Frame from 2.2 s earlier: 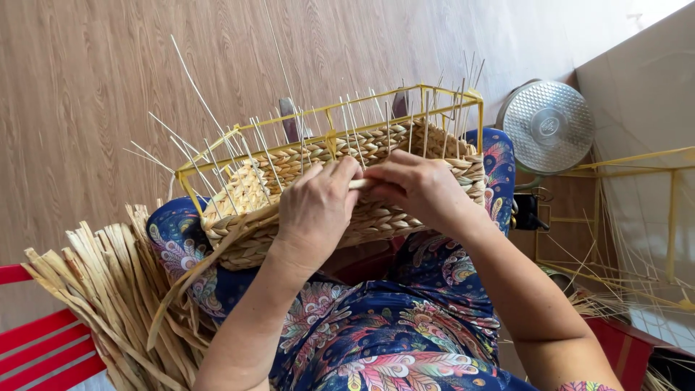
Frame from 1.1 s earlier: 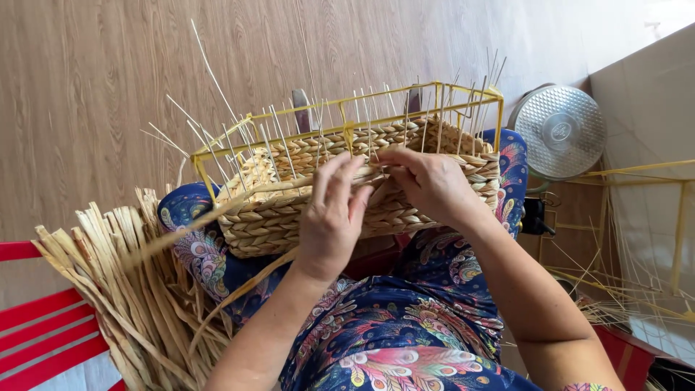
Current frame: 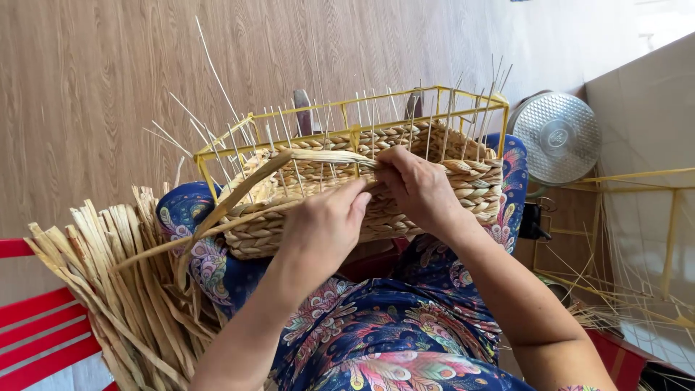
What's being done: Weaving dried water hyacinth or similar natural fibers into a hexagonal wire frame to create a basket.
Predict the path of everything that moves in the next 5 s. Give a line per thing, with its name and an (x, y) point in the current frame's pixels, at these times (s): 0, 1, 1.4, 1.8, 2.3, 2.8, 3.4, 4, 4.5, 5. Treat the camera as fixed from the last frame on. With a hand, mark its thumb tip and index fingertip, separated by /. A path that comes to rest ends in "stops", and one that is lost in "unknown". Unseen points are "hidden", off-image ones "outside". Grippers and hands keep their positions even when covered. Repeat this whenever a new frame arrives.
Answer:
tan water hyacinth strand: (206, 234) (343, 212) (222, 273) (196, 135) (399, 43) (436, 114) (392, 130) (346, 151) (286, 167) (184, 225)
greenish water hyacinth strand: (266, 168) (189, 231) (194, 275) (205, 270) (346, 245) (334, 245) (318, 251) stops
left hand: (365, 188)/(357, 177) (322, 206)/(317, 197) (357, 187)/(353, 179) (363, 199)/(363, 183) (352, 155)/(356, 136) (332, 161)/(339, 159) (314, 176)/(324, 173) (277, 186)/(292, 184) (240, 204)/(257, 197) (220, 225)/(227, 220)
right hand: (380, 171)/(383, 162) (380, 167)/(382, 159) (384, 179)/(387, 161) (369, 174)/(372, 164) (367, 165)/(368, 159) (373, 171)/(379, 159) (396, 168)/(394, 160) (549, 303)/(535, 282) (489, 286)/(483, 272) (431, 288)/(412, 238)

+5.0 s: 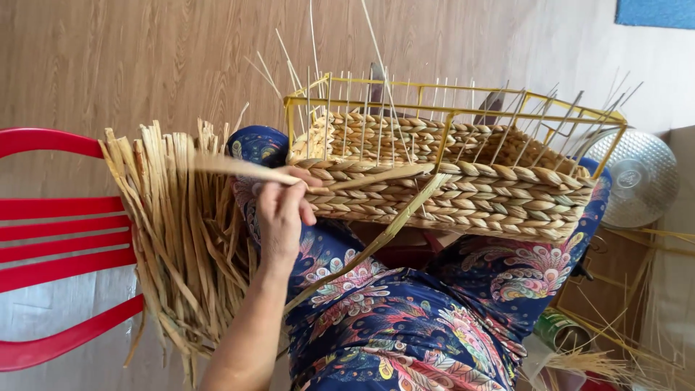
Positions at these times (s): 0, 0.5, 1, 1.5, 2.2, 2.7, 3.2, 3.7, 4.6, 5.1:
woven basket with yellow wire frame: (445, 161) (444, 164) (444, 165) (450, 168) (451, 166) (452, 164) (451, 166) (455, 165) (455, 164) (461, 160)
tan water hyacinth strand: (255, 172) (300, 196) (250, 192) (268, 264) (330, 79) (304, 80) (278, 81) (263, 112) (245, 146) (262, 220)
greenish water hyacinth strand: (375, 244) (429, 199) (271, 176) (351, 169) (277, 271) (319, 171) (264, 182) (267, 221) (249, 171) (474, 188)
left hand: (288, 181)/(295, 178) (417, 231)/(416, 174) (413, 182)/(400, 169) (433, 167)/(427, 161) (397, 170)/(388, 143) (387, 192)/(410, 164) (399, 165)/(393, 164) (402, 172)/(405, 156) (387, 172)/(377, 156) (397, 157)/(399, 161)
right hand: (573, 301)/(568, 246) (466, 203)/(462, 161) (434, 172)/(439, 161) (460, 165)/(462, 152) (426, 177)/(424, 161) (454, 154)/(463, 139) (419, 165)/(425, 157) (420, 171)/(414, 161) (400, 166)/(403, 157) (412, 156)/(410, 143)

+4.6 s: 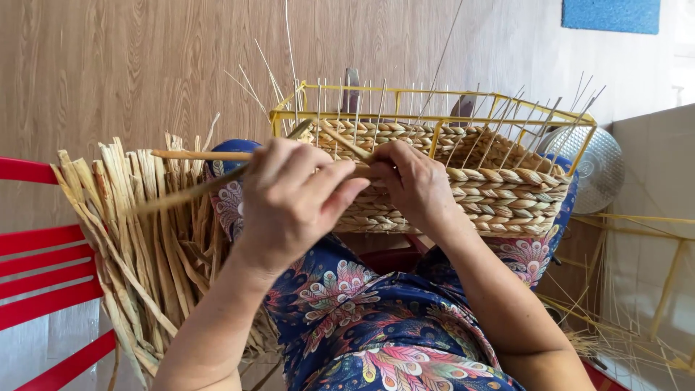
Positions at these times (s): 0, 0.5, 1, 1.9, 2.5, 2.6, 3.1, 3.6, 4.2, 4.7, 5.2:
woven basket with yellow wire frame: (428, 163) (433, 159) (432, 160) (432, 161) (435, 159) (435, 159) (437, 160) (434, 158) (437, 159) stops
tan water hyacinth strand: (212, 155) (235, 232) (220, 257) (347, 81) (235, 170) (228, 174) (222, 186) (218, 176) (240, 250) (287, 163) (340, 67)
greenish water hyacinth strand: (217, 182) (448, 186) (220, 196) (230, 183) (210, 229) (209, 229) (211, 229) (230, 109) (222, 183) (190, 174) (212, 212)
left hand: (363, 176)/(352, 160) (372, 159)/(374, 163) (337, 195)/(324, 158) (356, 153)/(362, 146) (312, 172)/(306, 160) (326, 188)/(321, 152) (308, 185)/(309, 169) (329, 164)/(321, 167) (342, 191)/(341, 159) (314, 172)/(303, 158) (333, 149)/(333, 140)
right hand: (375, 168)/(377, 158) (386, 157)/(383, 144) (376, 161)/(380, 153) (369, 156)/(371, 143) (361, 161)/(362, 151) (361, 156)/(363, 148) (348, 176)/(341, 151) (348, 159)/(350, 148) (348, 162)/(346, 155) (329, 173)/(328, 158) (351, 150)/(347, 142)

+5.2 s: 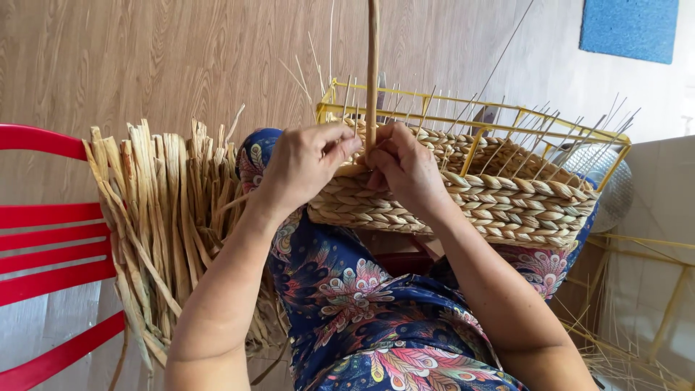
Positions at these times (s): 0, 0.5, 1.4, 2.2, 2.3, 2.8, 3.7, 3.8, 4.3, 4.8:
tan water hyacinth strand: (372, 71) (246, 165) (239, 171) (302, 160) (319, 175) (324, 150) (332, 106) (335, 106) (283, 144) (271, 137)
greenish water hyacinth strand: (233, 203) (328, 189) (254, 124) hidden hidden hidden (287, 218) (287, 219) (289, 215) (297, 215)
left hand: (358, 151)/(358, 142) (320, 173)/(312, 157) (323, 153)/(320, 160) (316, 154)/(299, 131) (314, 162)/(299, 152) (301, 178)/(307, 167) (307, 130)/(317, 123) (312, 129)/(322, 116) (277, 144)/(278, 138) (293, 206)/(292, 183)
right hand: (374, 153)/(371, 145) (354, 157)/(358, 150) (346, 155)/(347, 144) (337, 158)/(334, 152) (340, 156)/(338, 146) (327, 162)/(326, 144) (328, 145)/(336, 138) (328, 146)/(333, 139) (357, 144)/(346, 128) (298, 127)/(293, 115)

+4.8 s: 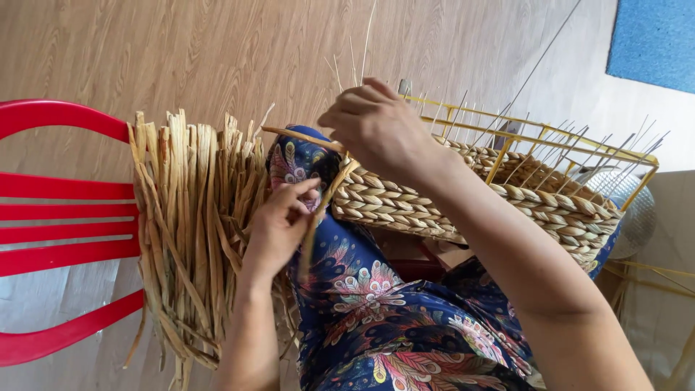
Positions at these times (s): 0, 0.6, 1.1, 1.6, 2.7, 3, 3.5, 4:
tan water hyacinth strand: (304, 137) (292, 126) (290, 118) (299, 147) (307, 135) (309, 134) (318, 153) (378, 163)
greenish water hyacinth strand: (317, 215) (287, 209) (275, 175) (310, 91) (360, 150) (380, 176) (382, 196) (368, 209)
left hand: (314, 206)/(316, 183) (331, 179)/(334, 172) (325, 159)/(327, 160) (341, 147)/(334, 143) (347, 159)/(347, 145) (354, 157)/(345, 150) (335, 163)/(340, 148) (355, 157)/(352, 154)
right hand: (330, 130)/(326, 118) (312, 150)/(323, 139) (312, 144)/(319, 136) (328, 151)/(322, 146) (370, 169)/(372, 153) (382, 190)/(383, 156) (374, 205)/(368, 172) (385, 220)/(368, 213)

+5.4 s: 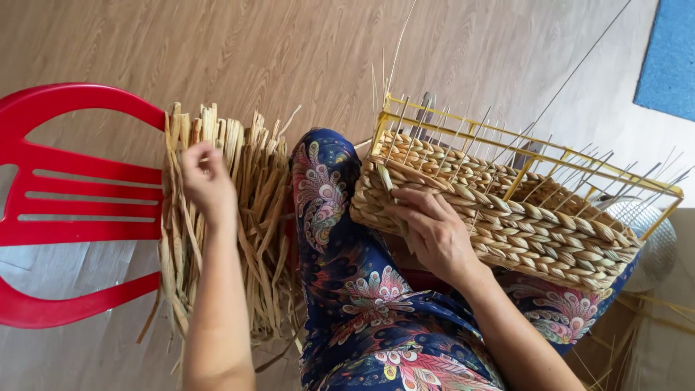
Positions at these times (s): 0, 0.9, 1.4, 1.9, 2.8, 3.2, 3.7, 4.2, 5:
tan water hyacinth strand: (407, 171) (407, 171) (407, 171) (421, 168) (420, 168) (419, 169) (427, 159) (431, 169) (433, 178)
greenish water hyacinth strand: (393, 203) (395, 197) (417, 214) (417, 214) (417, 214) hidden hidden hidden hidden
long pale water hyacinth strand: hidden (207, 114) (426, 233) (463, 234) (538, 235) (546, 238) (462, 286) (461, 271) (573, 171)
left hand: (211, 148)/(208, 146) (207, 128)/(208, 129) (419, 207)/(419, 197) (399, 154)/(399, 145) (389, 161)/(391, 151) (406, 164)/(411, 151) (410, 154)/(408, 151) (406, 143)/(409, 139) (420, 162)/(419, 151)
right hand: (403, 221)/(389, 206) (407, 216)/(394, 203) (526, 236)/(522, 230) (671, 292)/(675, 286) (400, 170)/(409, 157) (434, 200)/(425, 185) (407, 187)/(407, 176) (452, 185)/(470, 175) (448, 175)/(449, 154)

